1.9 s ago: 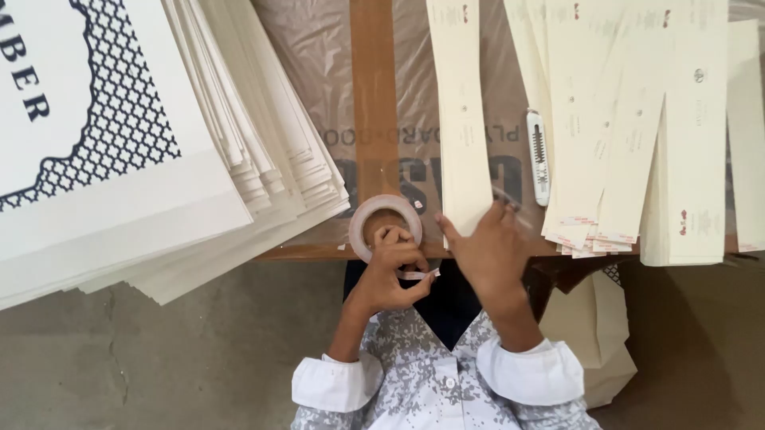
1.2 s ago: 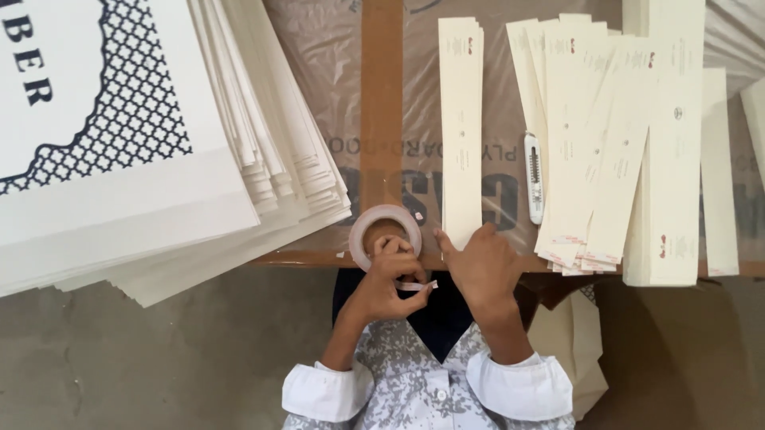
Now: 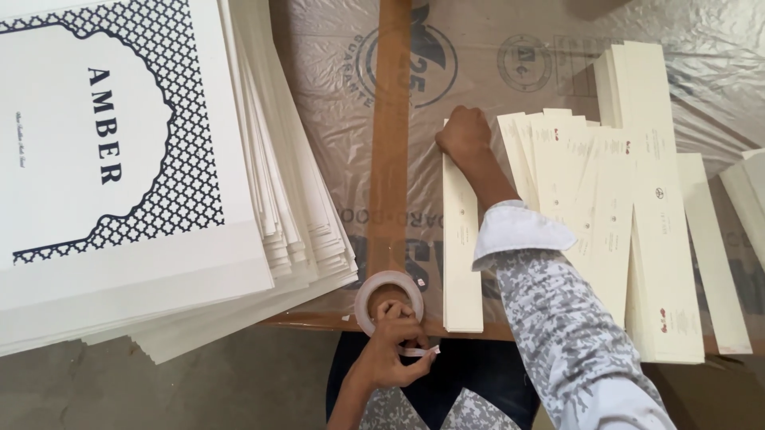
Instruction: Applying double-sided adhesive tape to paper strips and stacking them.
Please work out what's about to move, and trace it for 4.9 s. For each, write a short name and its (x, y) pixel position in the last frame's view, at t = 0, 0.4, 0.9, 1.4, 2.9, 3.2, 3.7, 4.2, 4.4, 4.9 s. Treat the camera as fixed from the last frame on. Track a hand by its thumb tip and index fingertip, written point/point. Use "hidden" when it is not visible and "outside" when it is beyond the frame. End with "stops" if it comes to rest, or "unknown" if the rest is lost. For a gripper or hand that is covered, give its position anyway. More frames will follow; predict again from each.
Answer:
right hand: (442, 141)/(455, 126) (437, 142)/(466, 124) (442, 145)/(458, 129) (438, 145)/(459, 131) (442, 315)/(490, 279) (444, 314)/(490, 280) (441, 309)/(494, 273) (460, 331)/(495, 309) (443, 346)/(454, 323) (439, 351)/(442, 343)

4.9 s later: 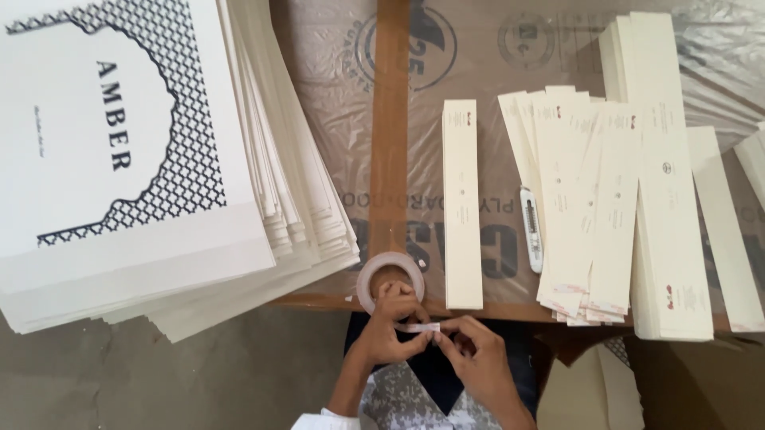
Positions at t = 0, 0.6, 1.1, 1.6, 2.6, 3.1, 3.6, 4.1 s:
roll of double-sided tape: (390, 285) (389, 286) (386, 283) (385, 283) (386, 269) (386, 263) stops
left hand: (430, 338)/(421, 328) (428, 338)/(422, 329) (436, 327)/(427, 305) (434, 325)/(423, 303) (445, 311)/(440, 297) (446, 288)/(435, 286) stops
right hand: (439, 336)/(442, 329) (440, 330)/(444, 329) (439, 334)/(445, 334) (437, 338)/(441, 333) (480, 326)/(488, 321) (483, 290)/(488, 292) stops

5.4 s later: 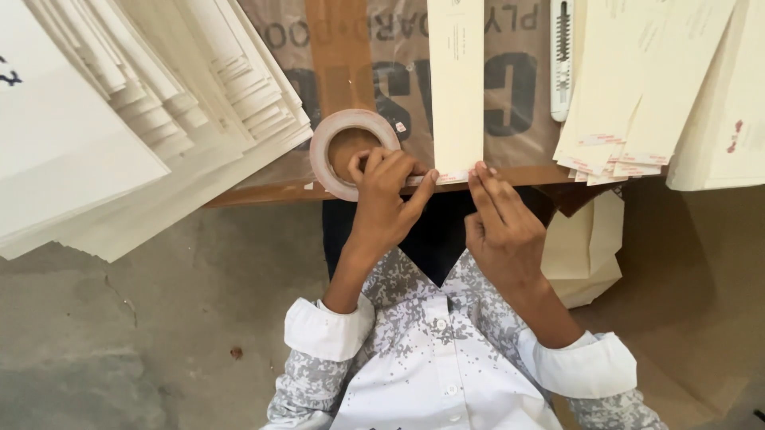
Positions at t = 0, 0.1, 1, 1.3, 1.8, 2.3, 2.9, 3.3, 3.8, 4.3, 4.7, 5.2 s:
roll of double-sided tape: (355, 154) (356, 156) (364, 170) (365, 168) (367, 174) (363, 176) (362, 180) (361, 171) (356, 166) (349, 156) (362, 154) (360, 160)
cream paper strip: (457, 74) (457, 74) (457, 74) (444, 33) (466, 31) (476, 28) (634, 8) (637, 33) hidden hidden hidden hidden
left hand: (435, 176)/(422, 177) (435, 175)/(422, 177) (445, 190)/(431, 190) (431, 214)/(419, 215) (431, 224)/(417, 224) (426, 220)/(411, 224) (425, 223)/(410, 224) (416, 221)/(411, 217) (424, 226)/(422, 213) (419, 224)/(418, 202) (439, 200)/(433, 187) (441, 197)/(435, 189)
right hand: (485, 206)/(475, 169) (487, 209)/(475, 171) (461, 225)/(452, 185) (457, 221)/(449, 184) (440, 190)/(476, 171) (470, 173)/(502, 147) (633, 143)/(646, 125) (484, 195)/(487, 182) (441, 221)/(451, 221) (448, 225)/(458, 224) (496, 195)/(504, 198) (498, 186)/(508, 186)

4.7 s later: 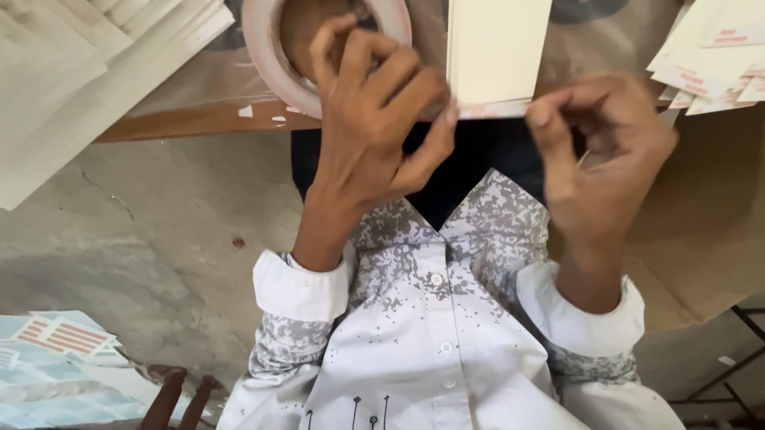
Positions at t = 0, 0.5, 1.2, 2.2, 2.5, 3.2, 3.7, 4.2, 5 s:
roll of double-sided tape: (326, 38) (323, 49) (319, 49) (299, 62) (313, 50) (346, 54) (352, 62) (342, 64) (336, 54)
small stack of cream paper strips: (496, 50) (496, 50) (496, 50) (496, 50) (496, 50) (496, 50) (496, 50) (496, 50) outside
cream paper strip: (498, 50) (498, 50) (498, 50) (498, 50) (498, 50) outside outside outside outside
left hand: (448, 111)/(439, 91) (450, 107)/(442, 94) (449, 104)/(443, 90) (434, 92)/(417, 86) (433, 101)/(425, 92) (419, 130)/(409, 122) (421, 128)/(407, 121) (412, 127)/(398, 120) (410, 122)/(395, 116)
right hand: (537, 102)/(548, 105) (540, 87)/(554, 85) (536, 95)/(551, 96) (499, 120)/(471, 78) (496, 120)/(455, 80) (429, 59)/outside (474, 65)/outside (718, 39)/(734, 12) (421, 76)/outside

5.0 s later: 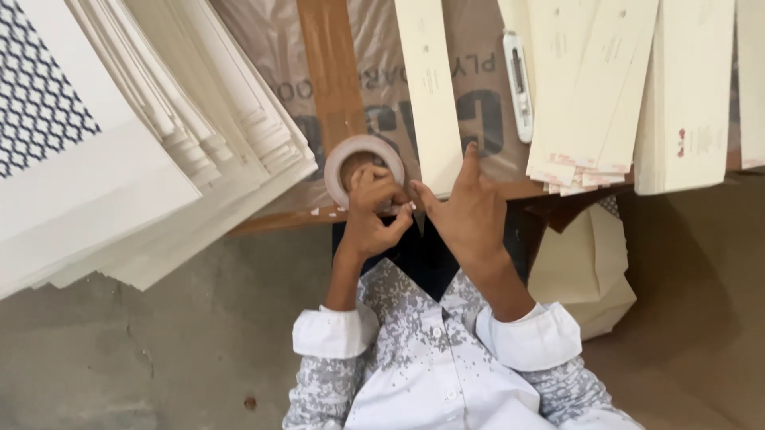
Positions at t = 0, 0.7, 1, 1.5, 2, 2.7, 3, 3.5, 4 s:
left hand: (409, 210)/(400, 207) (412, 212)/(403, 211) (413, 212)/(403, 210) (411, 213)/(402, 212) (411, 224)/(406, 213) (418, 226)/(411, 212) (427, 214)/(414, 203) (429, 206)/(408, 194) (424, 192)/(416, 185)
right hand: (414, 184)/(475, 142) (425, 191)/(467, 181) (432, 215)/(465, 186) (454, 208)/(471, 188) (421, 227)/(425, 214) (423, 221)/(429, 218) (417, 224)/(429, 227) (448, 215)/(454, 211) (467, 192)/(475, 190)

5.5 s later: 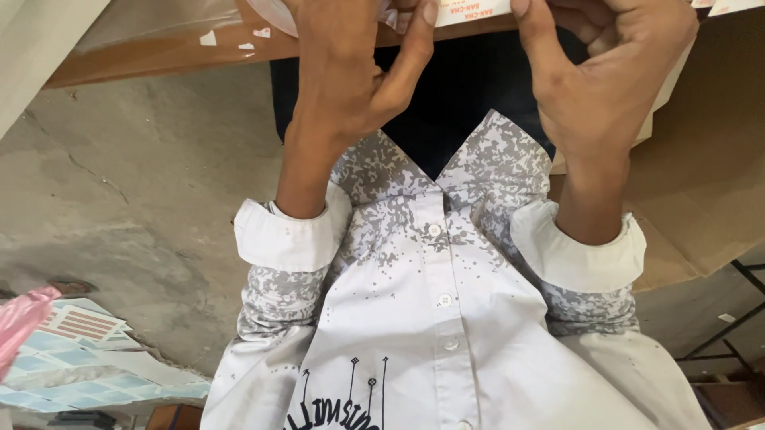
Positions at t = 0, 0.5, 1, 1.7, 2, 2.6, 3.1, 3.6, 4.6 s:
roll of double-sided tape: (285, 10) (281, 8) (277, 6) outside outside (323, 1) (329, 4) (330, 19) (323, 24)
cream paper strip: (472, 7) (472, 7) (472, 7) (472, 7) (472, 7) (472, 7) (472, 7) (472, 7) outside
right hand: (531, 2)/outside (531, 9)/(534, 4) (533, 5)/(564, 3) (484, 40)/outside (466, 64)/(467, 5) (465, 103)/(432, 36) (467, 100)/(437, 32) (459, 106)/(433, 42) (428, 56)/outside

